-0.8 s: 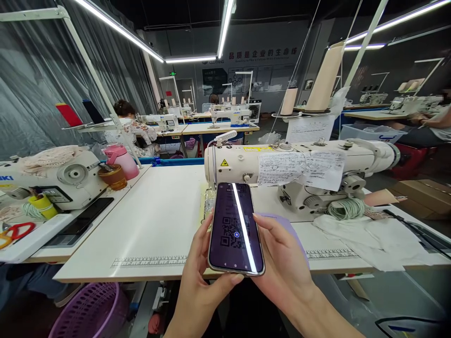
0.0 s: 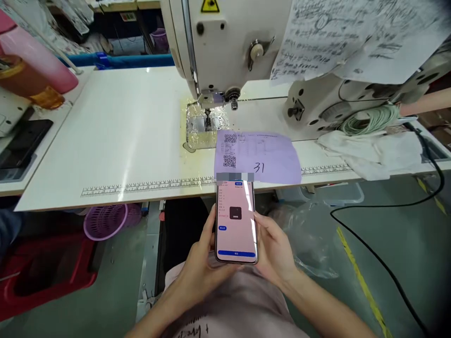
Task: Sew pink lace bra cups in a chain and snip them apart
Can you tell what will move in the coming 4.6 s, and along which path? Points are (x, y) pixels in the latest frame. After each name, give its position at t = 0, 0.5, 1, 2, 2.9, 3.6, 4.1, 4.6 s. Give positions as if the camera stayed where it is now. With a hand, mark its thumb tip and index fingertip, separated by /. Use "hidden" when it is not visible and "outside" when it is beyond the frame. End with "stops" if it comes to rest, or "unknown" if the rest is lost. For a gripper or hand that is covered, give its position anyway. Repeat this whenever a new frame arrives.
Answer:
smartphone: (236, 219) (238, 227) (239, 226) (235, 218) (236, 221) (227, 234) (236, 222) (239, 214)
left hand: (238, 261)/(210, 206) (238, 268)/(213, 213) (237, 263)/(212, 213) (236, 252)/(212, 212) (236, 260)/(212, 213) (220, 220)/(215, 201) (224, 245)/(219, 210) (236, 252)/(228, 215)
right hand: (252, 211)/(237, 205) (255, 214)/(238, 212) (253, 211)/(240, 212) (253, 205)/(237, 202) (235, 223)/(234, 214) (231, 236)/(224, 222) (242, 221)/(234, 212) (248, 207)/(238, 205)

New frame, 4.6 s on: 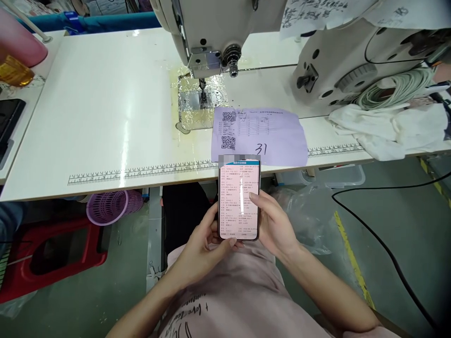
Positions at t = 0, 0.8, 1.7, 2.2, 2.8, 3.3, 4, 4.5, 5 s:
smartphone: (239, 199) (238, 199) (291, 184) (334, 137) (302, 164) (264, 206) (248, 214) (242, 215) (240, 215)
purple paper ticket marked 31: (259, 137) (259, 137) (259, 137) (232, 142) (201, 137) stops
left hand: (235, 237)/(227, 201) (241, 241)/(217, 190) (251, 216)/(238, 170) (225, 186)/(233, 160) (209, 182)/(201, 151) (247, 219)/(235, 177) (259, 256)/(221, 188) (250, 248)/(217, 187) (250, 250)/(214, 189)
right hand: (249, 192)/(238, 190) (260, 190)/(237, 189) (337, 170)/(299, 160) (375, 130)/(354, 115) (337, 156)/(315, 147) (282, 193)/(257, 192) (268, 201)/(251, 197) (262, 203)/(242, 202) (259, 205)/(240, 203)

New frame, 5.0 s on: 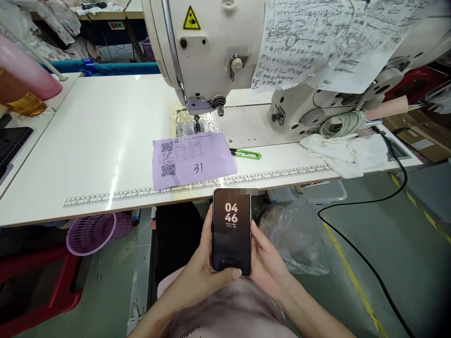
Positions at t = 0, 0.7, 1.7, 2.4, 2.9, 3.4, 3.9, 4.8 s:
left hand: (241, 265)/(207, 207) (241, 268)/(210, 208) (240, 266)/(212, 211) (241, 271)/(213, 216) (242, 268)/(211, 210) stops
right hand: (248, 221)/(232, 220) (251, 221)/(235, 220) (250, 210)/(236, 208) (250, 210)/(235, 206) (244, 225)/(233, 211) (241, 226)/(231, 210) stops

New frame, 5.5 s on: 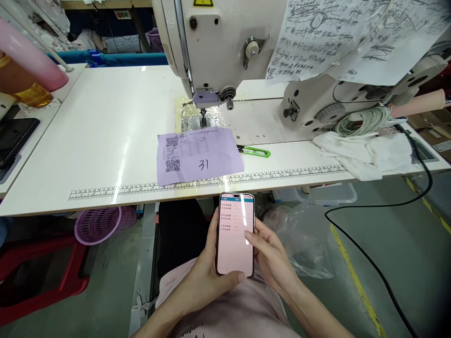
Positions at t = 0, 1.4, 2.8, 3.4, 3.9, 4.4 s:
smartphone: (236, 235) (236, 235) (236, 235) (235, 235) (236, 233) (236, 224)
left hand: (247, 270)/(216, 209) (249, 269)/(218, 208) (248, 270)/(217, 209) (247, 269)/(215, 209) (244, 264)/(214, 211) (249, 253)/(218, 203)

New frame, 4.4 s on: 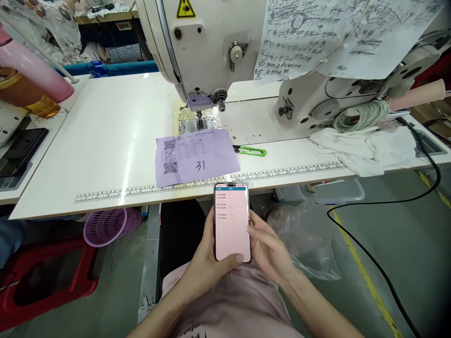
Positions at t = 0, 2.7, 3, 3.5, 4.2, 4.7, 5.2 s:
left hand: (244, 251)/(215, 203) (186, 300)/(189, 316) (185, 226)/(197, 226) (237, 274)/(205, 211) (228, 263)/(202, 213) (230, 270)/(204, 211) (235, 272)/(208, 206)
right hand: (246, 225)/(235, 206) (238, 224)/(229, 208) (245, 214)/(231, 209) (245, 215)/(226, 211) (246, 216)/(225, 214) (247, 215)/(227, 211) (246, 219)/(227, 215)

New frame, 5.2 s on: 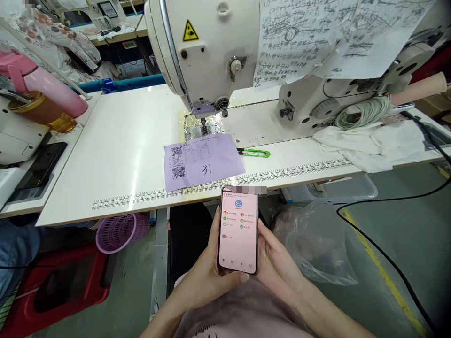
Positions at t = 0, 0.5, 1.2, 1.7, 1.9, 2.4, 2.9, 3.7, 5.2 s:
smartphone: (238, 230) (257, 223) (298, 180) (313, 160) (317, 158) (343, 145) (335, 154) (335, 154) hidden
white cloth scrap: (345, 146) (345, 146) (345, 146) (345, 146) (343, 140) (363, 133) (332, 145) (314, 147) (325, 145)
left hand: (247, 272)/(216, 208) (266, 273)/(236, 195) (280, 202)/(271, 156) (291, 182)/(289, 136) (292, 179)/(295, 134) (318, 166)/(324, 126) (320, 140)/(332, 116) (292, 156)/(316, 149) (363, 113)/(355, 123)
right hand: (253, 219)/(234, 216) (275, 214)/(253, 211) (310, 184)/(294, 175) (356, 151)/(354, 139) (355, 137)/(345, 136) (396, 98)/(389, 105) (370, 123)/(356, 113) (366, 162)/(349, 163) (357, 145)/(363, 111)

